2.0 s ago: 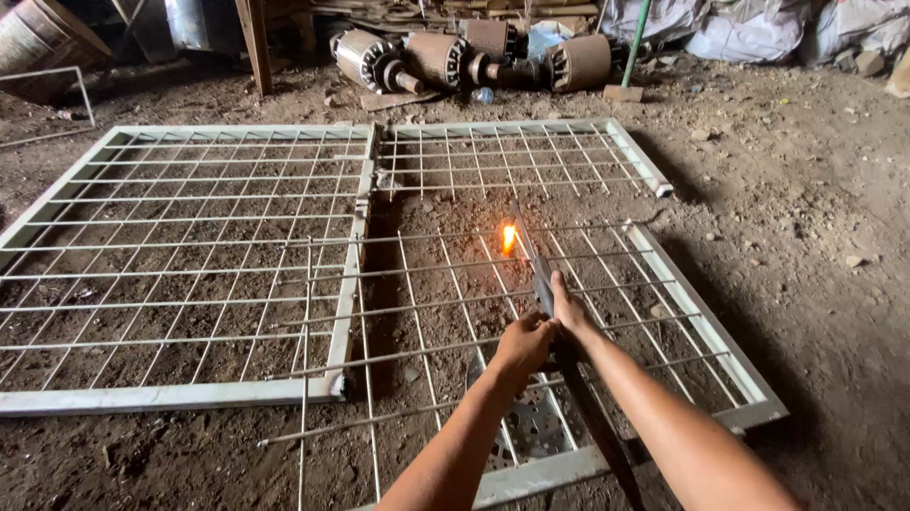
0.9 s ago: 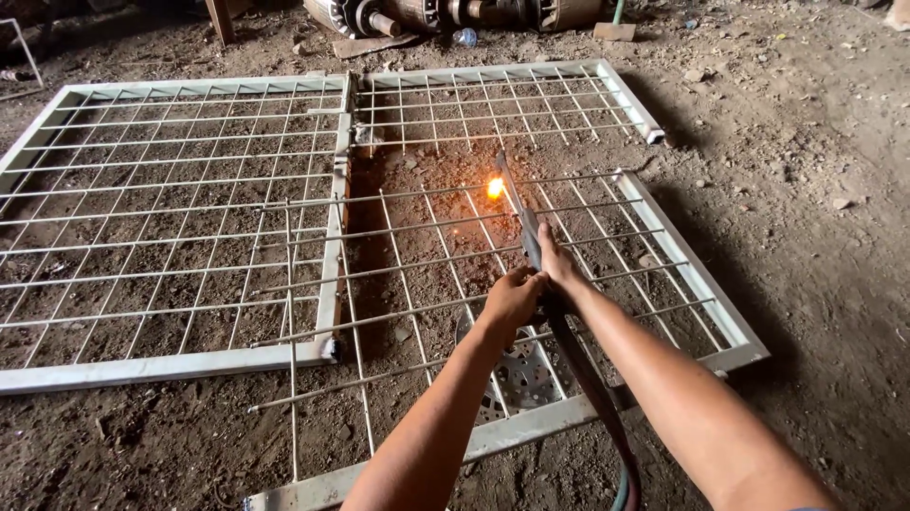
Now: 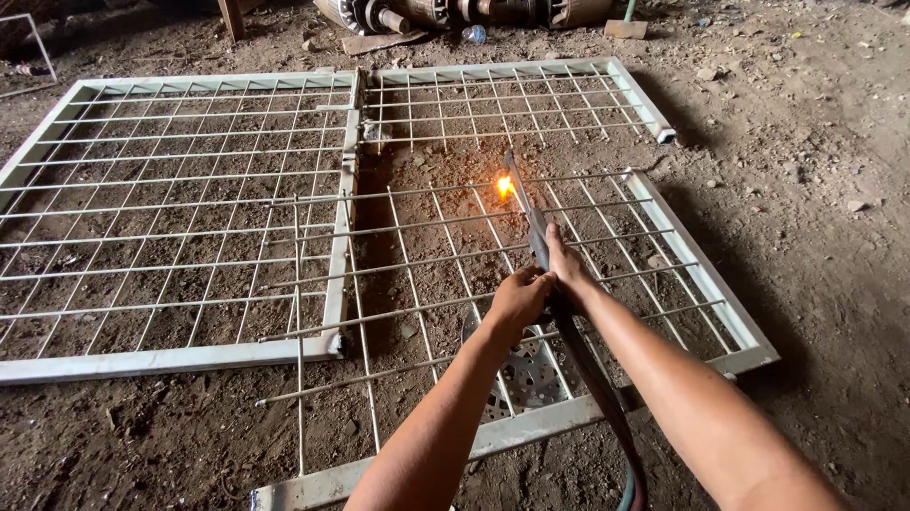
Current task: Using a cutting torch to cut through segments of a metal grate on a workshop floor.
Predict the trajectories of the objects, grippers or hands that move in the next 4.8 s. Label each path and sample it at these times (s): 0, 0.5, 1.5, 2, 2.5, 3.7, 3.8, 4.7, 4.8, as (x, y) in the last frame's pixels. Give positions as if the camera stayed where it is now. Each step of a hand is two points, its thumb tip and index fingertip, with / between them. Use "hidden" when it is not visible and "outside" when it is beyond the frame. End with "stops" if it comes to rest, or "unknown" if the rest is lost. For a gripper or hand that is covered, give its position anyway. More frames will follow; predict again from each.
gas cutting torch with hoses: (539, 241) (535, 239) (577, 256) (555, 262) (555, 265) (543, 261) (541, 259) (607, 238) (602, 235)
small wire grate piece with one straight bar: (412, 331) (412, 331) (412, 331) (412, 331) (435, 358) (425, 338) (424, 337) (432, 340) (419, 332)
left hand: (549, 276)/(546, 273) (546, 275)/(539, 272) (460, 304)/(449, 305) (430, 437)/(426, 410) (546, 413)/(514, 424) (550, 466)/(508, 428) (546, 471)/(515, 426) (507, 480)/(498, 463) (483, 477)/(482, 451)
right hand: (556, 228)/(541, 239) (551, 228)/(537, 240) (594, 216)/(568, 256) (573, 235)/(554, 273) (564, 244)/(555, 287) (552, 243)/(540, 274) (550, 241)/(542, 276) (618, 217)/(595, 252) (624, 216)/(602, 257)

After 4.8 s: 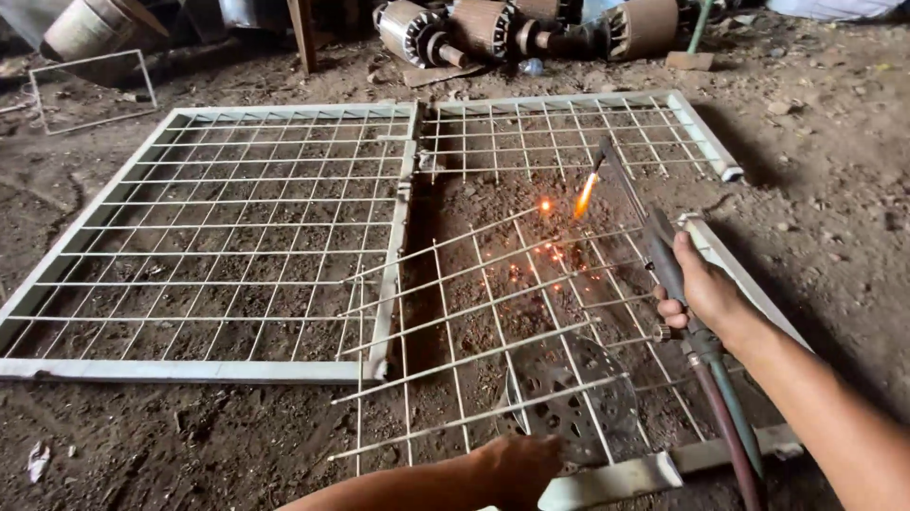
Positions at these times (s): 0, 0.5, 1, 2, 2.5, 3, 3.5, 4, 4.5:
gas cutting torch with hoses: (663, 255) (684, 270) (669, 271) (611, 282) (562, 309) (519, 348) (537, 317) (645, 308) outside
small wire grate piece with one straight bar: (476, 352) (474, 321) (461, 329) (494, 352) (487, 331) (477, 343) (444, 345) (452, 326) (602, 229)
left hand: (542, 503)/(541, 476) (516, 464)/(530, 431) (471, 474)/(463, 419) (508, 473)/(527, 472) (448, 466)/(476, 458) (453, 459)/(480, 457) (455, 414)/(459, 403) (466, 352)/(414, 346) (710, 314)/(650, 276)
right hand: (686, 236)/(664, 279) (712, 240)/(676, 273) (696, 239)/(650, 265) (622, 282)/(605, 294) (552, 353)/(556, 329) (511, 388)/(522, 379) (532, 359)/(531, 335) (628, 360)/(633, 301) (908, 407)/outside

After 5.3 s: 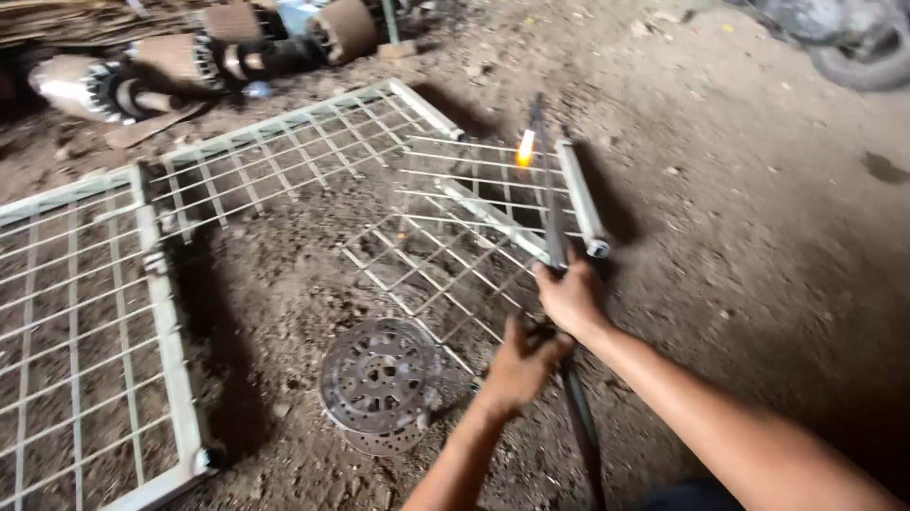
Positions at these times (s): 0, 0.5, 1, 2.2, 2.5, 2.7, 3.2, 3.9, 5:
gas cutting torch with hoses: (556, 241) (582, 208) (562, 200) (436, 239) (281, 275) (191, 266) (128, 248) (166, 278) (189, 267)
large white framed grate panel: (64, 334) (64, 334) (64, 334) (64, 334) (64, 334) (64, 334) (64, 334) (11, 340) (35, 348)
perforated metal disc stand: (381, 378) (381, 378) (381, 378) (431, 368) (369, 438) (352, 291) stops
left hand: (565, 342)/(524, 309) (609, 360)/(592, 356) (588, 349)/(570, 352) (509, 409)/(507, 411) (376, 425)/(396, 410) (300, 432)/(328, 419) (278, 343)/(276, 342) (282, 384)/(276, 399) (280, 362)/(276, 379)
right hand: (539, 266)/(550, 262) (557, 232)/(560, 240) (535, 227)/(541, 227) (427, 289)/(430, 248) (281, 324)/(277, 281) (197, 321)/(196, 269) (133, 294)/(130, 258) (165, 317)/(160, 290) (189, 304)/(177, 265)

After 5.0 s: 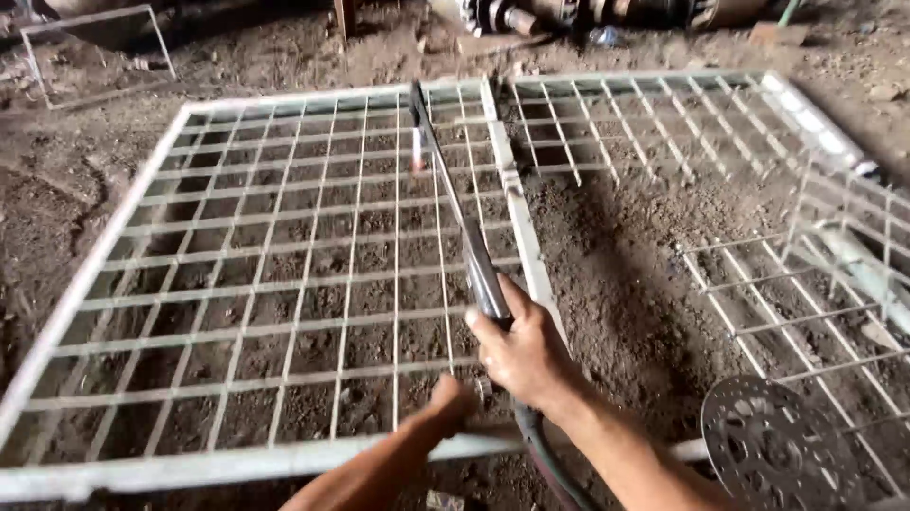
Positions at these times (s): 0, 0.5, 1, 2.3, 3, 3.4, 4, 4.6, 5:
gas cutting torch with hoses: (485, 277) (497, 281) (513, 277) (592, 113) outside (507, 52) outside outside outside
large white framed grate panel: (299, 263) (312, 263) (308, 277) (405, 318) stops
left hand: (471, 376)/(458, 389) (496, 367)/(490, 383) (498, 423)/(491, 422) outside (315, 74)/(381, 158) (397, 60)/(432, 161) outside/(447, 22) outside outside
right hand: (471, 320)/(472, 267) (482, 329)/(491, 282) (494, 321)/(501, 279) (527, 18)/(580, 59) outside (453, 59)/(526, 44) outside outside outside

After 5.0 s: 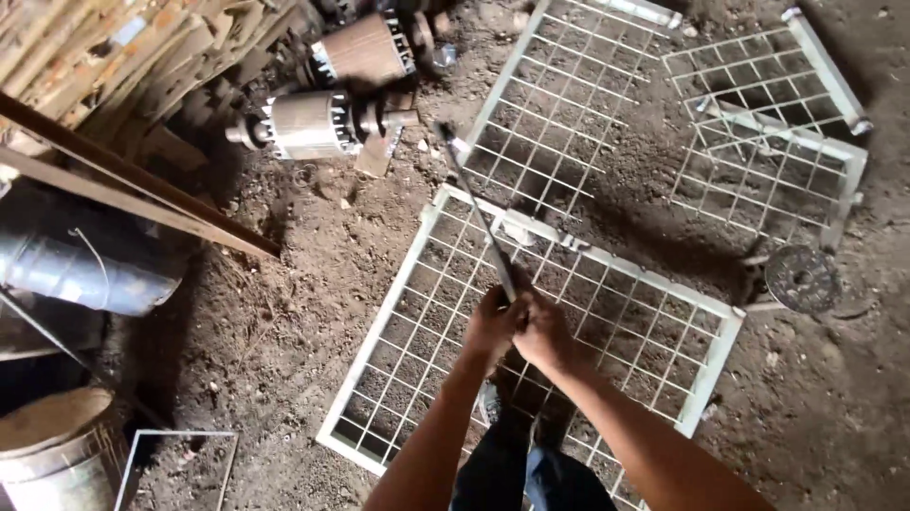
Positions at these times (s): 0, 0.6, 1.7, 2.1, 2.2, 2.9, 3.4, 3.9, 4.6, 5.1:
gas cutting torch with hoses: (505, 277) (442, 284) (423, 153) (393, 145) (386, 140) (400, 167) (400, 198) (388, 207) (386, 203) (384, 201)
left hand: (526, 294)/(517, 286) (449, 302)/(445, 294) (427, 174)/(429, 182) (391, 162)/(399, 166) (381, 159)/(388, 167) (388, 150)/(401, 168) (404, 175)/(408, 189) (396, 184)/(396, 196) stops
right hand: (511, 304)/(514, 266) (436, 311)/(447, 264) (418, 181)/(426, 145) (392, 184)/(406, 165) (379, 178)/(396, 156) (391, 193)/(407, 165) (387, 217)/(399, 197) (377, 230)/(395, 204) (377, 226)/(397, 207) (362, 214)/(393, 200)

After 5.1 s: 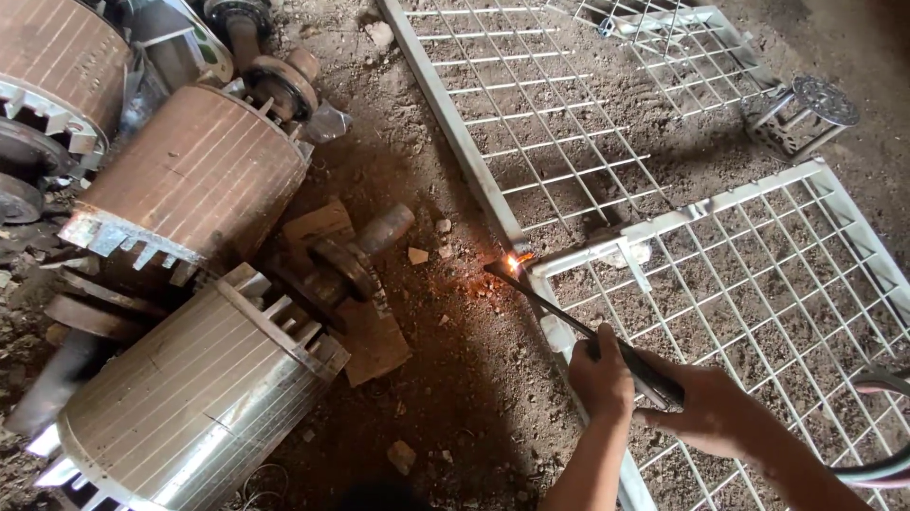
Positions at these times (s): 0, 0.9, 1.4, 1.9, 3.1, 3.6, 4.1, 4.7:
right hand: (645, 414)/(636, 347) (654, 398)/(641, 355) (647, 396)/(630, 354) (638, 401)/(624, 356) stops

